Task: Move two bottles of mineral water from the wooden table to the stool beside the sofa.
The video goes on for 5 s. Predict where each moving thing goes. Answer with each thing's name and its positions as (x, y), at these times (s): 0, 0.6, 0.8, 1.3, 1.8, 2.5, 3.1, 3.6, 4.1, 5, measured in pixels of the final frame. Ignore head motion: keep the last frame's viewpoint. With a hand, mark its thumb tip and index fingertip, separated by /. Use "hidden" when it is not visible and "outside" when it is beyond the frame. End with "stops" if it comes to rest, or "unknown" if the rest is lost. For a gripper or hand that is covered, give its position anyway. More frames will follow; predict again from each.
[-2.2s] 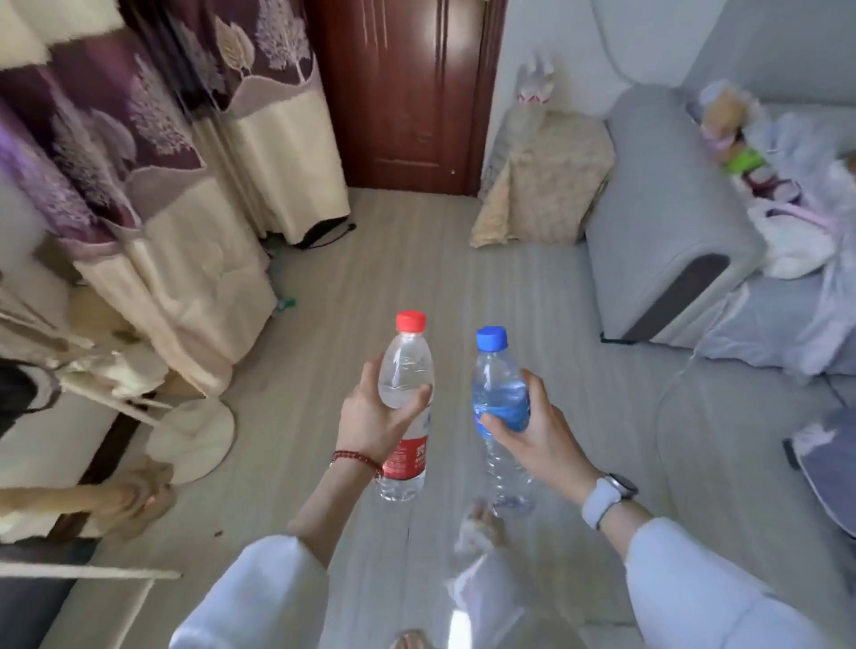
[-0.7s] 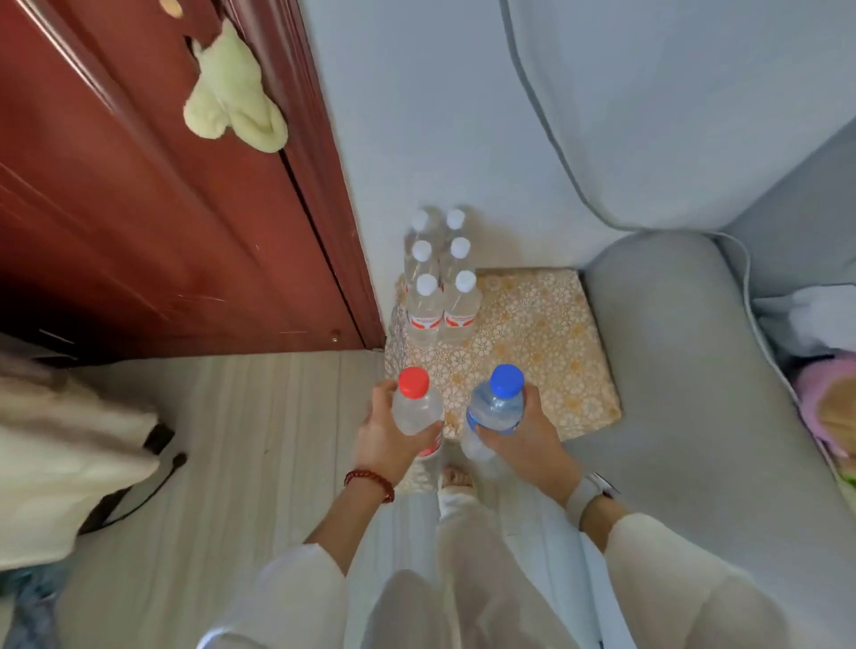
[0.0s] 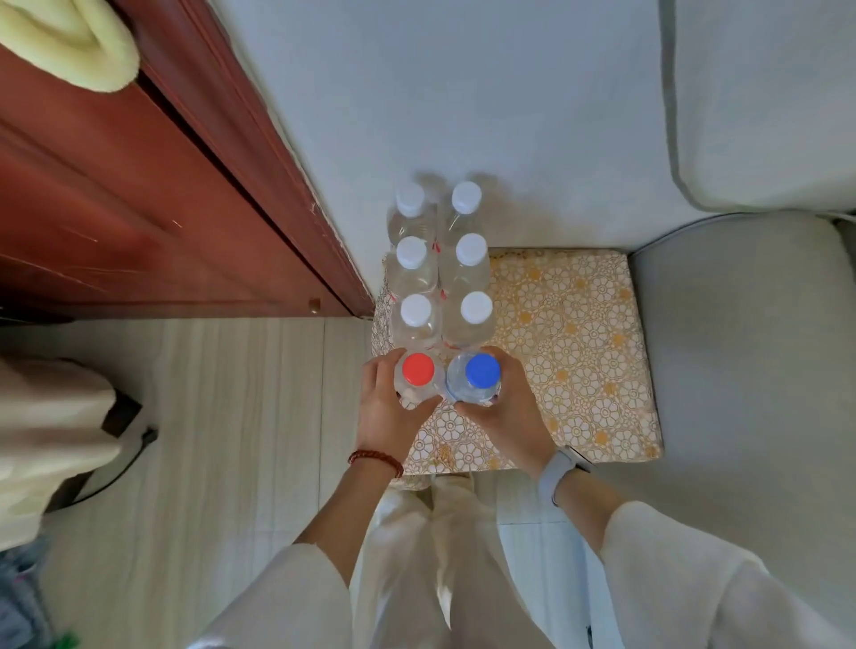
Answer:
left hand: (438, 402)/(407, 353) (438, 398)/(406, 351) (439, 398)/(403, 349) (371, 459)/(343, 422) outside unknown
right hand: (453, 400)/(473, 347) (456, 396)/(483, 352) (453, 399)/(487, 345) (440, 466)/(446, 442) outside unknown

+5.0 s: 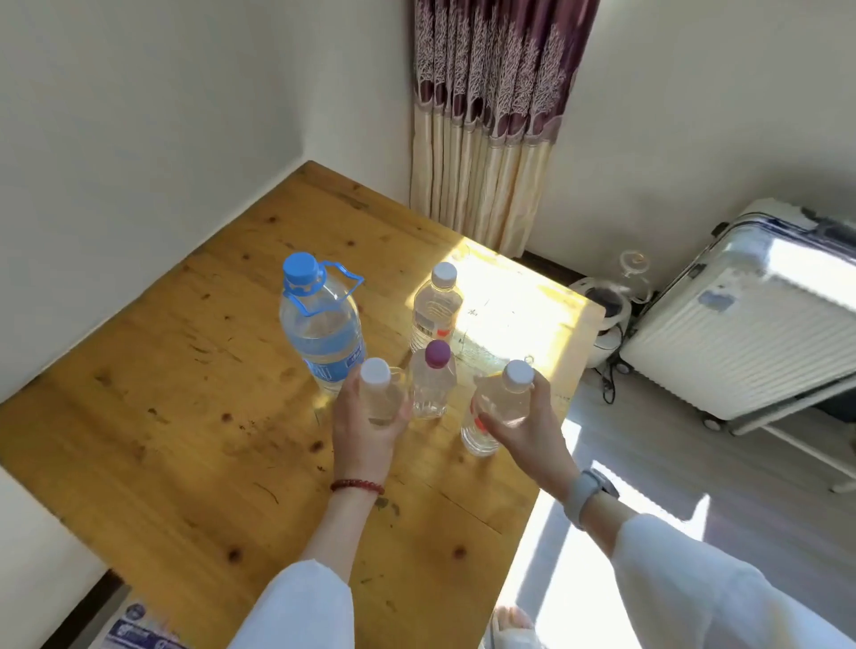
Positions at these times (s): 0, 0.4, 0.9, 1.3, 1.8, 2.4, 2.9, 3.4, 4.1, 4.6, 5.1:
white-capped water bottle with red label: (381, 397) (448, 482) outside outside hidden hidden hidden hidden hidden hidden hidden
white-capped water bottle with red label: (496, 408) (548, 510) outside outside hidden hidden hidden hidden hidden hidden hidden
left hand: (408, 398)/(362, 362) (471, 502)/(440, 445) outside outside unknown
right hand: (476, 411)/(514, 368) (538, 514)/(567, 469) outside unknown

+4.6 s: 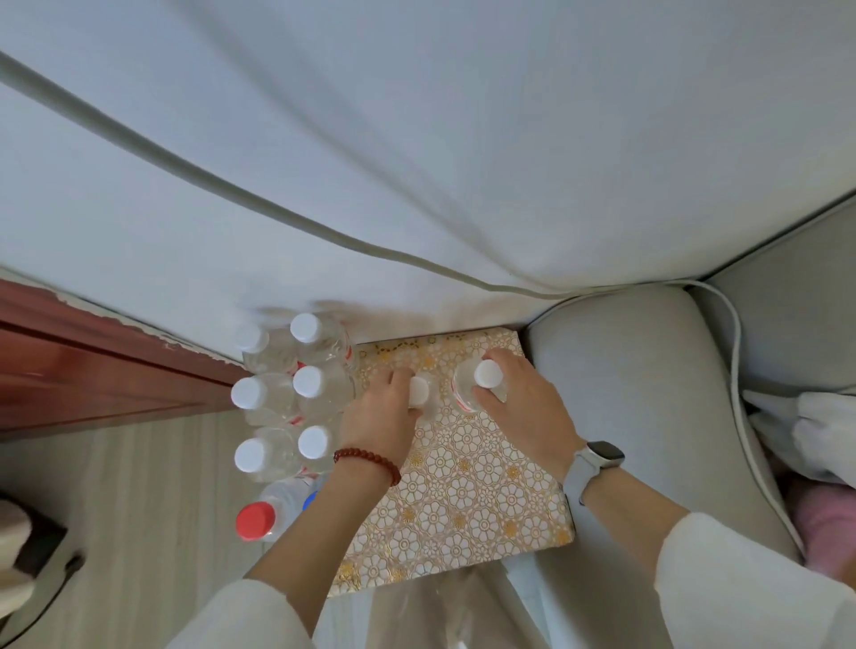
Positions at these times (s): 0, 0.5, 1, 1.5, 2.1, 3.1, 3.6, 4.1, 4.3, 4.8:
white-capped water bottle with red label: (413, 392) (380, 347) (376, 338) (377, 336) stops
white-capped water bottle with red label: (475, 383) (426, 347) (419, 330) (426, 327) stops
left hand: (420, 400)/(412, 371) (371, 345)/(362, 328) (362, 340)/(353, 320) (365, 339)/(353, 300) outside unknown
right hand: (472, 380)/(481, 355) (414, 340)/(424, 319) (405, 324)/(418, 300) (413, 343)/(441, 302) (188, 646)/(171, 634) unknown

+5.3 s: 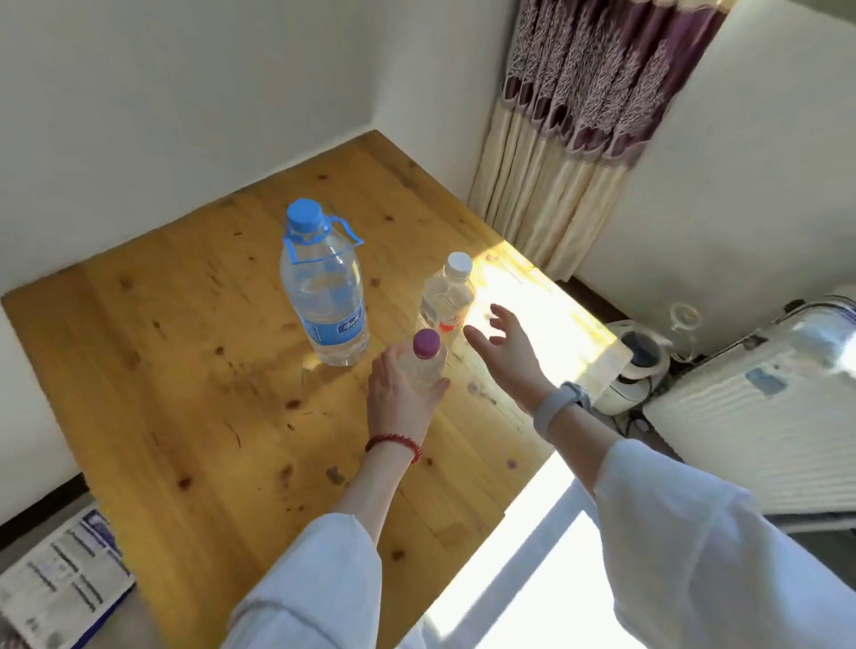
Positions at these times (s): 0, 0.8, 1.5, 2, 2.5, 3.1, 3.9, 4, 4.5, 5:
purple-capped clear bottle: (423, 364) (430, 446) outside hidden hidden hidden hidden hidden hidden hidden
white-capped water bottle with red label: (445, 301) (509, 441) outside hidden hidden hidden hidden hidden hidden hidden
left hand: (452, 380)/(399, 340) (449, 431)/(426, 382) outside unknown
right hand: (465, 324)/(494, 301) (493, 426)/(539, 396) unknown

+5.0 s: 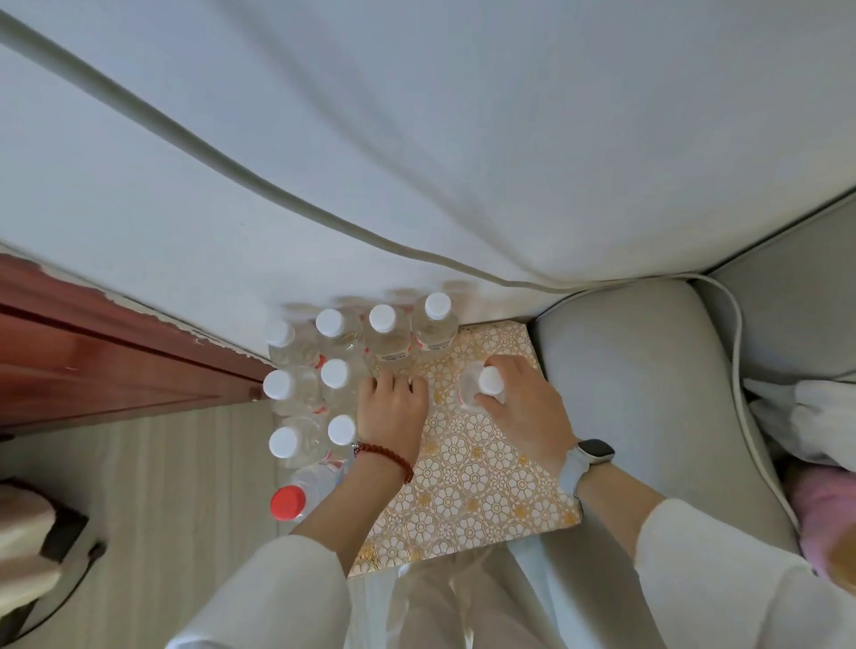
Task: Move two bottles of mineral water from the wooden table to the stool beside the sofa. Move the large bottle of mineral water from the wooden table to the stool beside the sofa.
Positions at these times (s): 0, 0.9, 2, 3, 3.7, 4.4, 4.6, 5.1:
purple-capped clear bottle: (420, 392) (398, 373) hidden hidden hidden hidden hidden hidden
white-capped water bottle with red label: (480, 387) (439, 367) hidden hidden hidden hidden hidden hidden
left hand: (391, 431)/(406, 420) (387, 408)/(383, 386) unknown
right hand: (479, 390)/(487, 361) (437, 371)/(440, 341) outside unknown

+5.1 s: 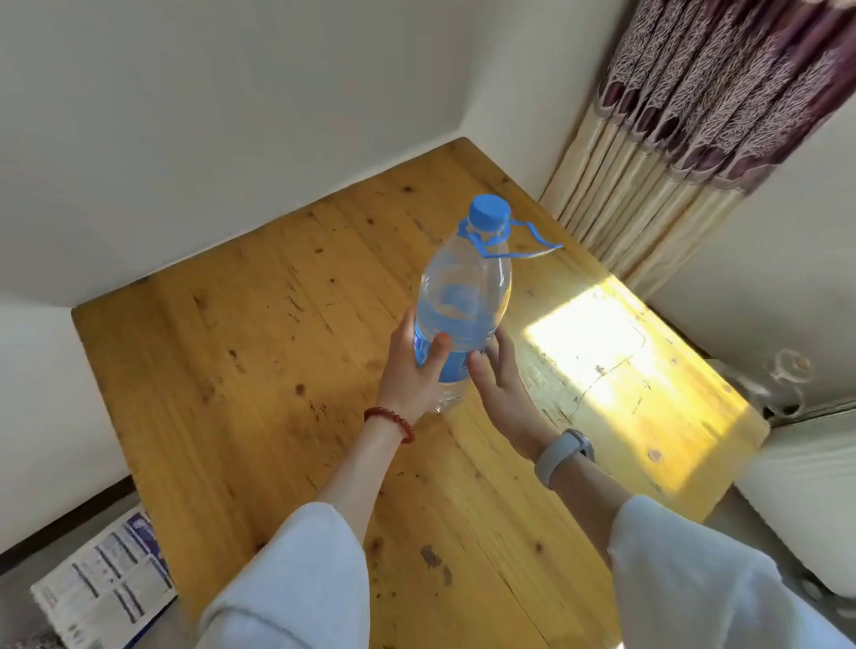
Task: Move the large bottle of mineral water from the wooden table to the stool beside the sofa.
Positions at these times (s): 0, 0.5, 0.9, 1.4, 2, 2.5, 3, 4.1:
large water bottle with blue handle: (459, 308) (471, 437) (649, 648) outside hidden hidden hidden hidden
left hand: (455, 320)/(446, 297) (456, 421)/(456, 416) (661, 625)/(588, 523) unknown
right hand: (467, 351)/(482, 318) (467, 471)/(504, 406) outside/(695, 617) unknown

